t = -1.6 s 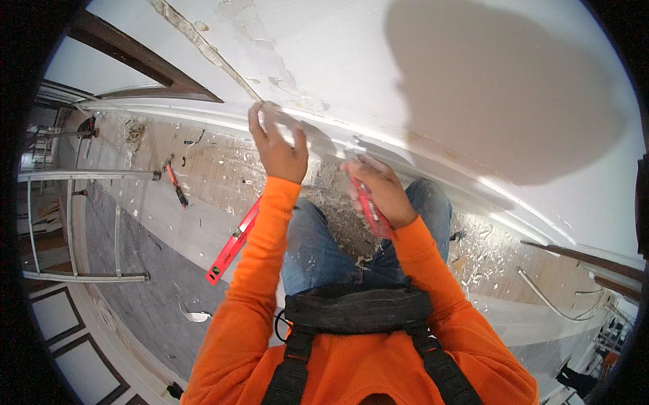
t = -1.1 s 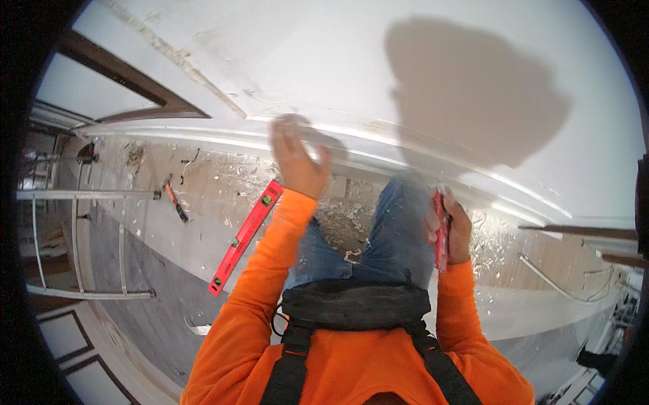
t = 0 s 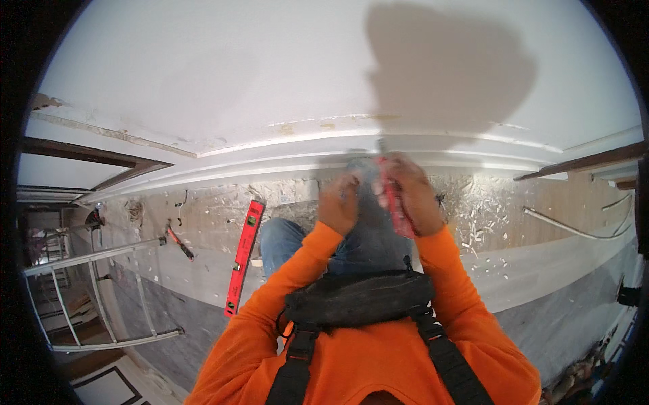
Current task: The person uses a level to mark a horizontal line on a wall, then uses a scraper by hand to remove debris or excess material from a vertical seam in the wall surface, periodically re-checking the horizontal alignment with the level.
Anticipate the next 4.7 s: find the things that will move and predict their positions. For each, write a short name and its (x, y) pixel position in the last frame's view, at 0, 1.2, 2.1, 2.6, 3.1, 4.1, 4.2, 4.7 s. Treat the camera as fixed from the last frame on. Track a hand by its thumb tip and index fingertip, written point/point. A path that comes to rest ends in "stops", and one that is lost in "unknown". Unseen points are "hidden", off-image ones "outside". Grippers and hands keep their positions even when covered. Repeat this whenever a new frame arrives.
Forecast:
red utility knife scraper: (392, 197) (330, 189) (380, 189) (340, 190) (358, 188) (340, 187) (346, 187) (433, 215)
left hand: (356, 179)/(358, 173) (305, 146)/(313, 152) (359, 143)/(366, 146) (314, 146)/(322, 151) (333, 140)/(340, 148) (314, 146)/(322, 148) (323, 144)/(332, 149) (396, 168)/(388, 159)
right hand: (389, 162)/(375, 162) (314, 157)/(309, 162) (371, 153)/(362, 150) (330, 159)/(318, 162) (344, 152)/(335, 157) (325, 155)/(318, 159) (334, 154)/(327, 158) (440, 181)/(430, 184)

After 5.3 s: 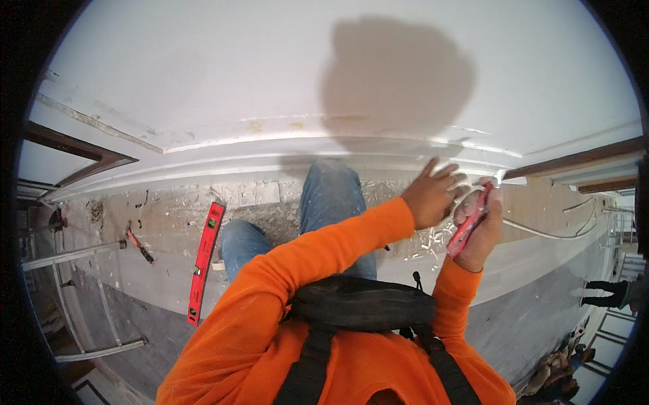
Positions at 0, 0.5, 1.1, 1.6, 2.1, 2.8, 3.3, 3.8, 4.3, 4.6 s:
red spirit level: (203, 262) (203, 262) (203, 262) (202, 253) (213, 262) (185, 257) (259, 175) (284, 131) (276, 135) (274, 136)
red utility knife scraper: (467, 223) (435, 202) (456, 222) (422, 212) (352, 156) (310, 226) (422, 198) (428, 166) (418, 174) (419, 176)
left hand: (443, 205)/(459, 183) (374, 173)/(385, 144) (401, 163)/(419, 145) (205, 236)/(191, 232) (196, 278)/(205, 279) (163, 279)/(167, 273) (216, 164)/(223, 161) (242, 124)/(251, 140) (220, 124)/(237, 132) (216, 127)/(231, 133)
right hand: (496, 191)/(477, 182) (456, 172)/(437, 167) (480, 194)/(463, 187) (441, 178)/(428, 174) (347, 161)/(356, 141) (284, 215)/(295, 201) (444, 158)/(427, 164) (448, 131)/(439, 130) (434, 131)/(435, 132) (434, 137)/(436, 136)

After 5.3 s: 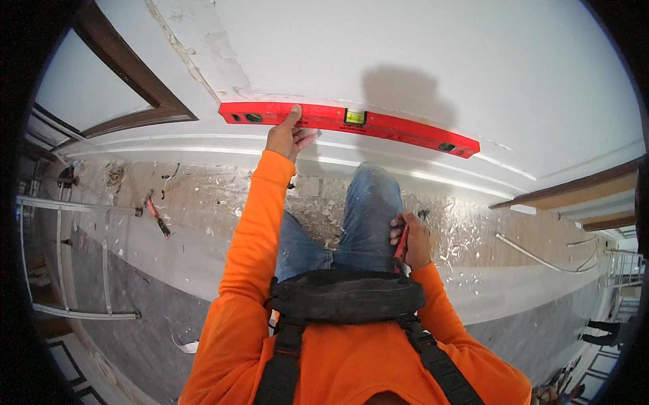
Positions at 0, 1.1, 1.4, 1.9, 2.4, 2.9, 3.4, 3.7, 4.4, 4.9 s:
red spirit level: (354, 120) (356, 126) (335, 190) (227, 241) (218, 261) (224, 256) (221, 244) (240, 241) stops
red utility knife scraper: (403, 244) (402, 237) (412, 242) (403, 197) (390, 175) (397, 177) (428, 189) (384, 173) (409, 181) (406, 181)
left hand: (296, 107)/(303, 115) (336, 114)/(336, 127) (304, 172)/(307, 174) (211, 247)/(220, 245) (214, 258)/(227, 257) (216, 254)/(231, 258) (226, 238)/(228, 241) (278, 173)/(279, 174) (411, 152)/(403, 145) (400, 147)/(394, 146)
right hand: (409, 212)/(399, 218) (409, 208)/(399, 214) (428, 216)/(418, 215) (410, 165)/(397, 167) (390, 140)/(375, 151) (393, 141)/(383, 153) (423, 153)/(412, 159) (379, 142)/(369, 148) (407, 149)/(396, 153) (398, 143)/(387, 141)

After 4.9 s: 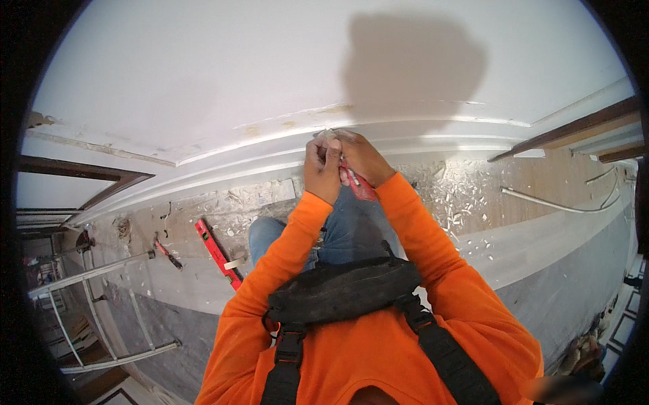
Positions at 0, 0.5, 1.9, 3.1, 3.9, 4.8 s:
red utility knife scraper: (352, 176) (339, 179) (368, 176) (460, 185) (429, 202) (423, 215)
left hand: (335, 141)/(334, 139) (319, 146)/(318, 140) (348, 142)/(344, 137) (436, 160)/(444, 137) (292, 173)/(291, 150) (250, 293)/(238, 301)
right hand: (329, 139)/(320, 138) (319, 140)/(312, 151) (348, 144)/(339, 147) (467, 150)/(458, 155) (436, 170)/(431, 175) (419, 182)/(418, 189)

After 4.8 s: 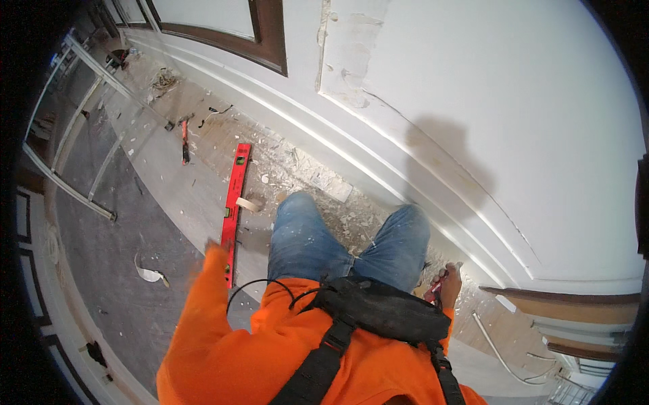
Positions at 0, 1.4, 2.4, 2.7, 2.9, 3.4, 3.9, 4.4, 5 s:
red spirit level: (231, 213) (427, 164) (420, 157) (419, 156) (419, 156) (411, 154) (467, 200) (465, 199) (452, 194)
red utility knife scraper: (437, 288) (475, 268) (471, 249) (468, 250) (466, 251) (452, 258) (481, 259) (471, 262) (403, 274)
left hand: (227, 239)/(208, 236) (356, 122)/(352, 88) (359, 107)/(327, 103) (356, 104)/(335, 108) (356, 105)/(343, 111) (356, 105)/(347, 114) (414, 146)/(411, 153) (413, 147)/(408, 149) (411, 146)/(407, 148)
right hand: (452, 264)/(447, 268) (501, 245)/(495, 242) (499, 227)/(497, 230) (499, 228)/(493, 231) (499, 232)/(490, 234) (487, 237)/(478, 236) (513, 245)/(505, 244) (503, 249)/(495, 245) (422, 250)/(415, 249)

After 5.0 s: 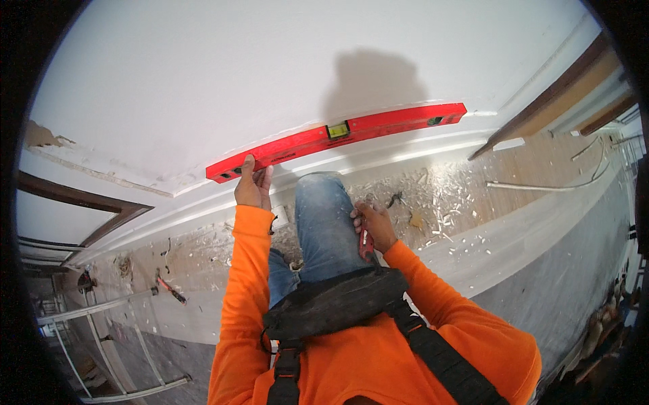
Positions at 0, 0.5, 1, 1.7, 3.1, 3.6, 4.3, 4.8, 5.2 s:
red spirit level: (339, 134) (338, 133) (334, 135) (309, 149) (236, 307) (214, 309) stops
red utility knife scraper: (365, 238) (365, 237) (367, 239) (443, 144) (230, 218) (204, 219) (208, 223) (203, 227) (207, 223)
left hand: (248, 158)/(252, 158) (248, 159)/(253, 158) (250, 158)/(258, 159) (255, 149)/(259, 165) (256, 351)/(263, 342) (250, 299)/(254, 299) (190, 225)/(206, 217) (184, 200)/(196, 192) (187, 196)/(198, 194)
right hand: (359, 205)/(355, 209) (356, 203)/(354, 207) (360, 199)/(356, 206) (454, 109)/(439, 117) (207, 196)/(214, 203) (186, 201)/(190, 210) (194, 201)/(197, 207) (187, 203)/(190, 207) (191, 202)/(192, 206)

